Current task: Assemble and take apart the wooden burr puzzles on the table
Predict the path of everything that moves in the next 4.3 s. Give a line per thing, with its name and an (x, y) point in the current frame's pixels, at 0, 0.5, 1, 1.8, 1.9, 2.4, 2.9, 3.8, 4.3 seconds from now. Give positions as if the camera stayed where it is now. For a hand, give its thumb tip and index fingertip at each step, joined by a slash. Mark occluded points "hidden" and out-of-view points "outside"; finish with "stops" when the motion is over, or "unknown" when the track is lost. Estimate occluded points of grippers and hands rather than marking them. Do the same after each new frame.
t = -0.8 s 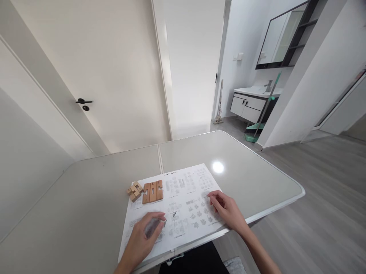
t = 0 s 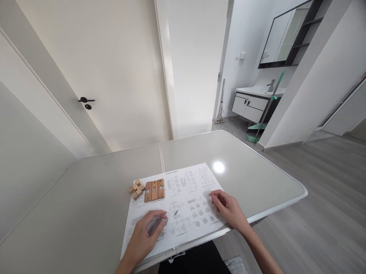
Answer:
pale notched wooden block: (132, 190) (132, 190) (132, 193) (131, 197) stops
pale notched wooden block: (140, 186) (140, 186) (140, 185) (141, 191) (141, 193) (141, 193) (141, 193) (142, 188) (142, 187)
left hand: (165, 220)/(167, 218) (149, 204)/(149, 200) (145, 186)/(138, 180) (142, 194)/(139, 183) (138, 188)/(138, 182) (129, 180)/(140, 179) (138, 200)/(134, 188) (140, 194)/(138, 184) (138, 199)/(135, 185)

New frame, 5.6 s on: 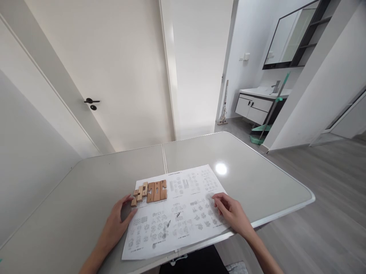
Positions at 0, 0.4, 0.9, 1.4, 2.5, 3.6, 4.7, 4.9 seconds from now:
pale notched wooden block: (134, 199) (134, 199) (134, 199) (134, 199) (134, 195) (135, 191) hidden hidden
left hand: (134, 208)/(130, 196) (134, 208)/(130, 197) (134, 208)/(130, 197) (136, 206)/(134, 188) (142, 201)/(143, 185) (144, 197)/(145, 186) (153, 204)/(154, 183) (155, 205)/(156, 183)
right hand: (215, 199)/(213, 202) (215, 199)/(213, 202) (215, 200)/(213, 202) (215, 200)/(213, 202) (215, 199)/(213, 203) (215, 200)/(213, 202) (163, 204)/(161, 180) (167, 204)/(163, 183)

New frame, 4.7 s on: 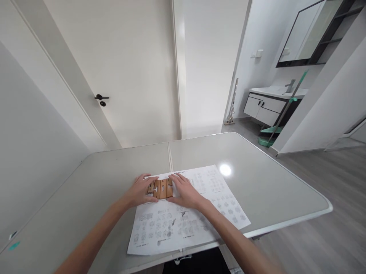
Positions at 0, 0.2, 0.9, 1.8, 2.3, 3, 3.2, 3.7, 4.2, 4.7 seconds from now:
reddish flat wooden piece with side notch: (157, 189) (159, 189) (172, 190) (182, 188) (184, 186) stops
reddish flat wooden piece with center slot: (163, 189) (165, 189) (178, 188) (187, 188) (195, 185) (198, 199) (199, 212) (195, 209) (201, 213) (201, 214)
reddish flat wooden piece with notch and number mark: (169, 188) (171, 188) (187, 187) (200, 191) (205, 191) (202, 202) (194, 208) (191, 206) (195, 208) (194, 210)
left hand: (158, 201)/(160, 180) (161, 201)/(162, 180) (175, 203)/(175, 180) (193, 197)/(190, 177) (199, 197)/(192, 170) (201, 220)/(198, 183) (203, 236)/(198, 190) (200, 236)/(196, 189) (203, 241)/(200, 190) (203, 244)/(200, 192)
right hand: (169, 201)/(168, 178) (172, 202)/(170, 181) (192, 198)/(188, 193) (207, 197)/(206, 201) (214, 189)/(218, 203) (213, 198)/(215, 212) (209, 204)/(207, 220) (208, 206)/(202, 219) (212, 208)/(205, 218) (210, 211)/(203, 221)

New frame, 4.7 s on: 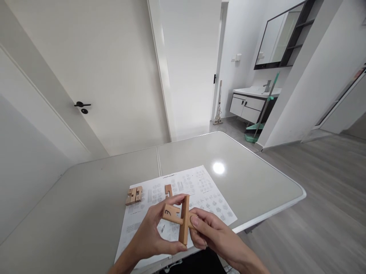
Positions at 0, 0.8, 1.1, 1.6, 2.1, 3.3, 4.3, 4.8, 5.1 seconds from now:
reddish flat wooden piece with side notch: (169, 191) (169, 191) (169, 191) (169, 191) (167, 198) (178, 192) (180, 206) (175, 208) (172, 214)
reddish flat wooden piece with center slot: (185, 220) (178, 219) (173, 211) (150, 208) (153, 208) (169, 203) (174, 208) (176, 207) (178, 212)
reddish flat wooden piece with notch and number mark: (178, 216) (172, 216) (168, 206) (144, 201) (149, 208) (167, 201) (172, 205) (171, 206) (174, 210)
left hand: (186, 251)/(183, 197) (177, 249)/(177, 195) (168, 210)/(176, 203) (143, 199)/(152, 199) (146, 202)/(156, 207) (165, 193)/(174, 198) (174, 196)/(178, 210) (170, 197)/(173, 211) (170, 200)/(179, 202)
right hand: (191, 216)/(186, 227) (186, 214)/(183, 229) (179, 209)/(171, 216) (174, 209)/(172, 207) (167, 209)/(165, 196) (188, 192)/(181, 195) (190, 198)/(186, 200) (187, 200)/(181, 205) (184, 206)/(182, 210)

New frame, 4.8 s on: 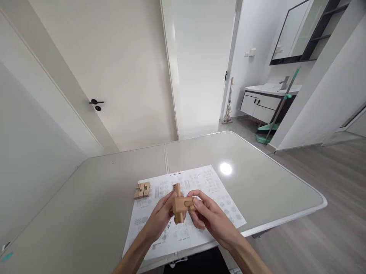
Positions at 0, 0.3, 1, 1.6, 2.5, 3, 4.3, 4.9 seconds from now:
reddish flat wooden piece with side notch: (183, 205) (180, 210) (186, 211) (196, 180) (206, 173) stops
reddish flat wooden piece with center slot: (184, 204) (186, 209) (197, 208) (200, 179) (207, 172) stops
reddish flat wooden piece with notch and number mark: (178, 202) (181, 207) (191, 211) (199, 182) (207, 173) stops
pale notched wooden block: (137, 191) (137, 191) (137, 191) (139, 193) (141, 195) hidden (187, 210) (187, 210)
pale notched wooden block: (142, 190) (142, 190) (142, 190) (143, 192) (145, 194) (186, 211) (196, 209) (189, 214)
pale notched wooden block: (147, 189) (147, 189) (147, 189) (147, 189) (149, 192) (192, 209) (208, 208) (204, 212)
left hand: (178, 193)/(181, 207) (178, 196)/(186, 199) (191, 220)/(192, 188) (157, 194)/(153, 181) (156, 200)/(153, 186) (205, 227)/(196, 202) (205, 227)/(197, 196) (191, 240)/(196, 205)
right hand: (195, 197)/(188, 202) (192, 203)/(189, 207) (195, 204)/(193, 204) (208, 178)/(206, 182) (210, 169)/(213, 173) (211, 192)/(211, 191) (209, 224)/(205, 195) (207, 231)/(198, 195)

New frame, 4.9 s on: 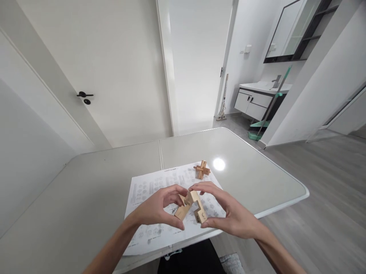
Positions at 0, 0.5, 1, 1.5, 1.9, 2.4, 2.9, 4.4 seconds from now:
pale notched wooden block: (181, 205) (181, 205) (181, 205) (181, 205) (181, 205) (181, 205) (188, 202) (190, 205)
pale notched wooden block: (183, 209) (181, 224) (186, 223) (195, 205) (196, 202) (164, 195) (167, 206) (180, 204)
pale notched wooden block: (198, 207) (186, 224) (183, 228) (190, 204) (189, 201) (159, 196) (163, 199) (181, 212)
left hand: (186, 235)/(190, 200) (181, 255)/(194, 214) (177, 263)/(196, 218) (191, 201)/(202, 206) (195, 203)/(202, 203) (161, 192)/(165, 197) (163, 196)/(169, 200) (180, 199)/(185, 195)
right hand: (201, 225)/(192, 191) (193, 250)/(174, 204) (186, 263)/(171, 212) (194, 213)/(188, 190) (194, 211)/(186, 191) (189, 209)/(190, 187) (183, 212)/(187, 195) (194, 213)/(188, 208)

